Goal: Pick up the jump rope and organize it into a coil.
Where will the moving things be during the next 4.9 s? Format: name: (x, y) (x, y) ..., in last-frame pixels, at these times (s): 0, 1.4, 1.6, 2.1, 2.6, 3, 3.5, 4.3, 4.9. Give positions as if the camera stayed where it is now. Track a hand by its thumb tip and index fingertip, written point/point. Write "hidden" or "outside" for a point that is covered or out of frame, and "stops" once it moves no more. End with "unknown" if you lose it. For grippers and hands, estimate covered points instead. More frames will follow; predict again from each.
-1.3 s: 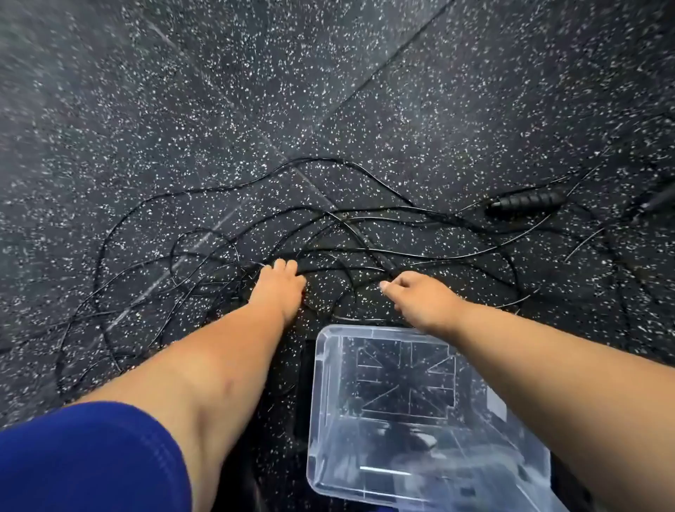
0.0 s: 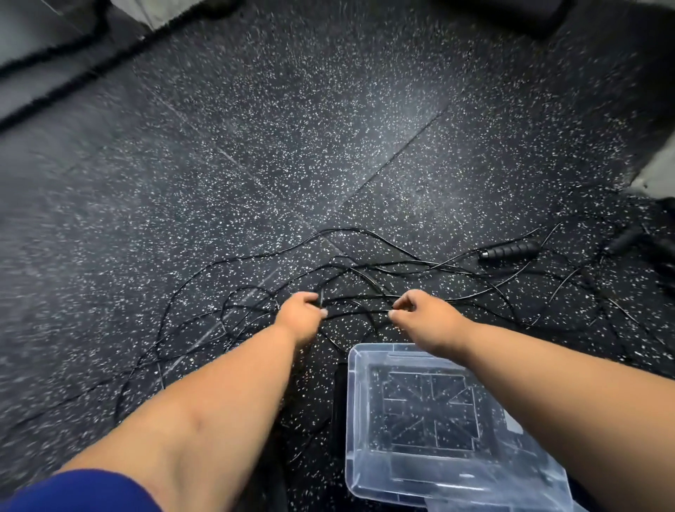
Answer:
black jump rope with foam handles: (353, 306) (665, 312) outside outside (667, 339) (628, 316) (485, 274) (434, 304) (461, 313)
left hand: (325, 317)/(321, 303) outside unknown

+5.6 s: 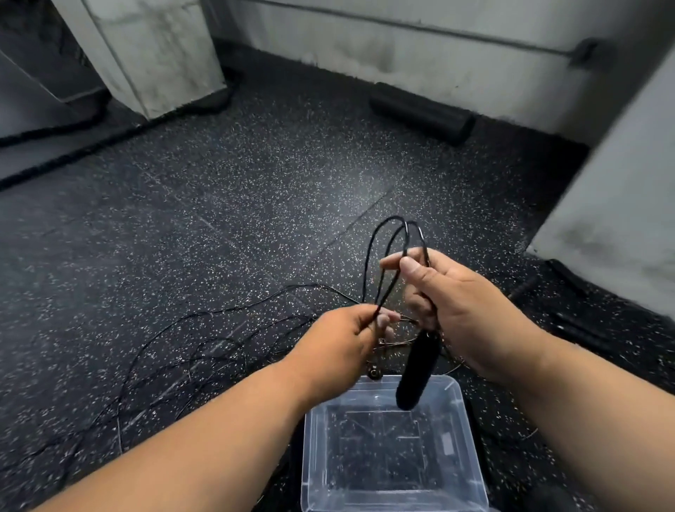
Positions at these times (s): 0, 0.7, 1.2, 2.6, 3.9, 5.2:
black jump rope with foam handles: (401, 311) (413, 307) (402, 375) (373, 473) outside outside
left hand: (391, 315)/(403, 322) (393, 312)/(403, 300) (394, 387)/(401, 389) (383, 501)/(388, 479) (330, 434)/(352, 425) (331, 375)/(291, 395)
right hand: (401, 264)/(383, 272) (417, 291)/(406, 306) (419, 330)/(402, 325) (455, 386)/(435, 382) (332, 439)/(318, 466) (304, 478)/(250, 453)

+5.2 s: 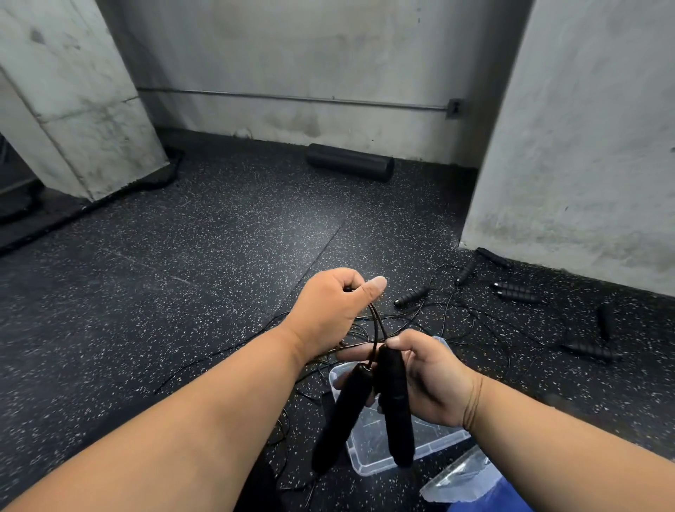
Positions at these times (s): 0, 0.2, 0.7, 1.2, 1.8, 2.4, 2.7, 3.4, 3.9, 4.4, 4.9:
black jump rope with foam handles: (371, 391) (381, 400) (416, 413) (427, 417) (420, 398) (421, 397) (430, 413) (407, 377) (403, 381) (394, 369) (377, 279)
left hand: (382, 280)/(360, 302) (386, 282)/(350, 300) (390, 294)/(360, 313) (388, 336)/(370, 311) (353, 286)/(367, 303) (347, 309)/(362, 311) (361, 368)/(392, 305) (356, 342)/(360, 357) (358, 349)/(358, 364) (409, 391)/(382, 391) (398, 318)/(399, 292)
right hand: (385, 342)/(338, 357) (387, 353)/(340, 381) (399, 351)/(373, 385) (406, 343)/(380, 369) (408, 336)/(376, 372) (399, 380)/(381, 364) (402, 416)/(400, 401) (430, 409)/(414, 387) (427, 418)/(407, 389) (419, 375)/(405, 357) (351, 385)/(352, 390)

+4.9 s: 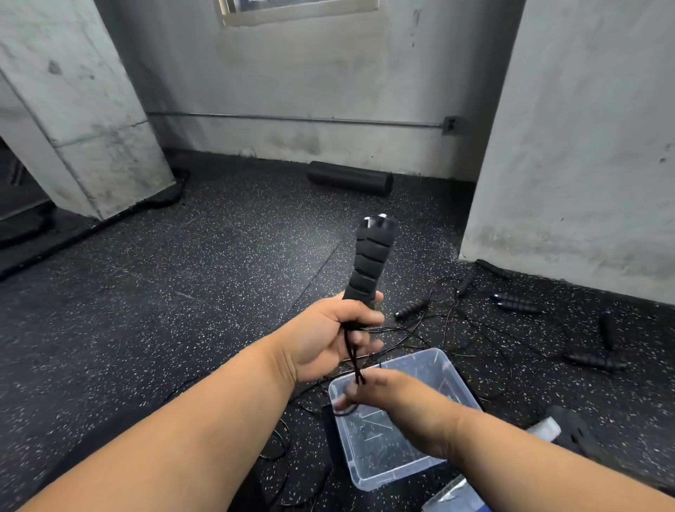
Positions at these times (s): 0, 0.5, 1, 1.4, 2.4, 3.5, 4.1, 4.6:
black jump rope with foam handles: (364, 290) (350, 351) (362, 365) (365, 381) (401, 416) (388, 397) (343, 366) (392, 402)
left hand: (382, 327)/(385, 302) (336, 386)/(333, 360) (338, 399)/(336, 373) (352, 402)/(356, 363) (387, 428)/(394, 387) (396, 428)/(392, 381) (332, 382)/(337, 338) (406, 453)/(409, 368)
right hand: (341, 393)/(342, 398) (388, 356)/(409, 359) (399, 360)/(414, 358) (375, 352)/(390, 351) (390, 371)/(418, 374) (390, 363)/(403, 384) (367, 401)/(378, 405) (396, 361)/(397, 385)

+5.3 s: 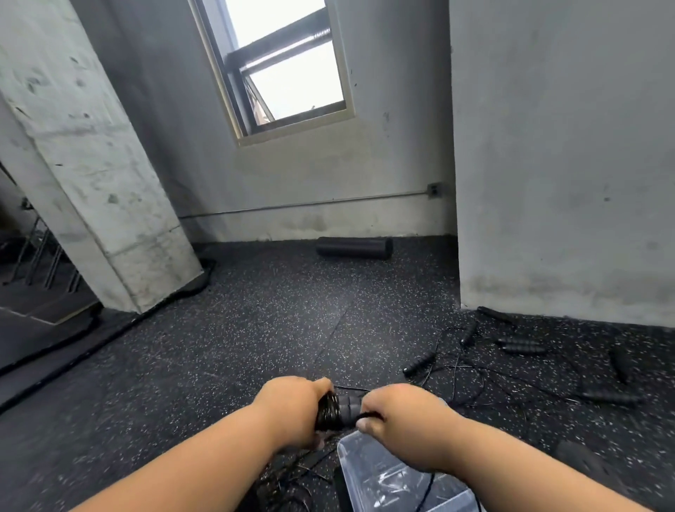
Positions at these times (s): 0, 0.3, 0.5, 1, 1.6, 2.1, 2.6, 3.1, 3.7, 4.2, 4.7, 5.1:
black jump rope with foam handles: (335, 412) (368, 433) (363, 421) (371, 387) (335, 400) (353, 419) (354, 370) (343, 355) (354, 362) (349, 361) (343, 354) (348, 354)
left hand: (320, 438)/(324, 394) (353, 472)/(363, 423) (359, 465)/(375, 421) (372, 416)/(382, 349) (329, 420)/(346, 389) (350, 454)/(367, 409) (356, 373)/(363, 364) (348, 349)/(353, 353) (358, 354)/(364, 357) stops
right hand: (356, 420)/(371, 427) (367, 412)/(373, 416) (368, 408)/(369, 411) (368, 367)/(382, 371) (349, 405)/(362, 402) (350, 388)/(362, 389) (368, 373)/(364, 392) (362, 376)/(377, 392) (382, 360)/(380, 364) (371, 365)/(373, 371) (336, 398)/(350, 395) (342, 396)/(352, 400)

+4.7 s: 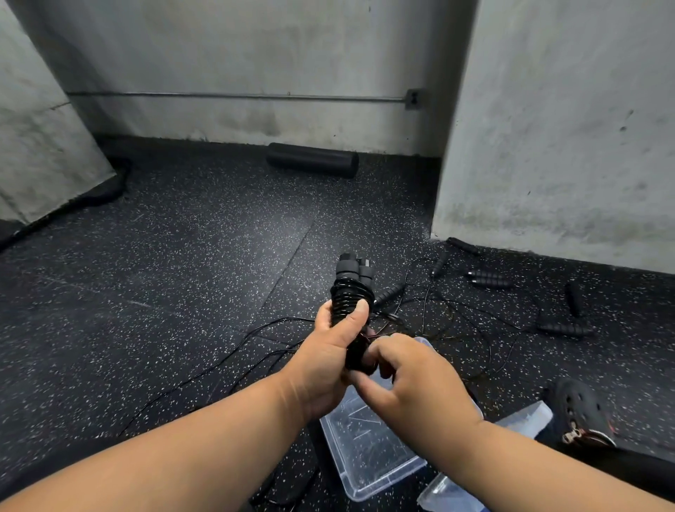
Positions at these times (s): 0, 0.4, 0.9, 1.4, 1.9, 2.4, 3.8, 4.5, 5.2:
black jump rope with foam handles: (352, 311) (358, 311) (362, 318) (375, 333) (375, 338) (378, 349) (377, 386) (387, 376) (385, 361)
left hand: (369, 306)/(360, 305) (373, 310)/(365, 310) (382, 312)/(370, 304) (389, 327)/(388, 323) (382, 335)/(396, 322) (392, 352)/(394, 328) (409, 380)/(391, 355) (413, 352)/(402, 350) (386, 312)/(415, 341)
right hand: (347, 379)/(367, 374) (356, 375)/(369, 378) (412, 315)/(415, 322) (400, 312)/(395, 310) (395, 322)/(397, 312) (400, 327)/(407, 333) (387, 348)/(401, 356) (413, 349)/(416, 349) (397, 329)/(411, 332)

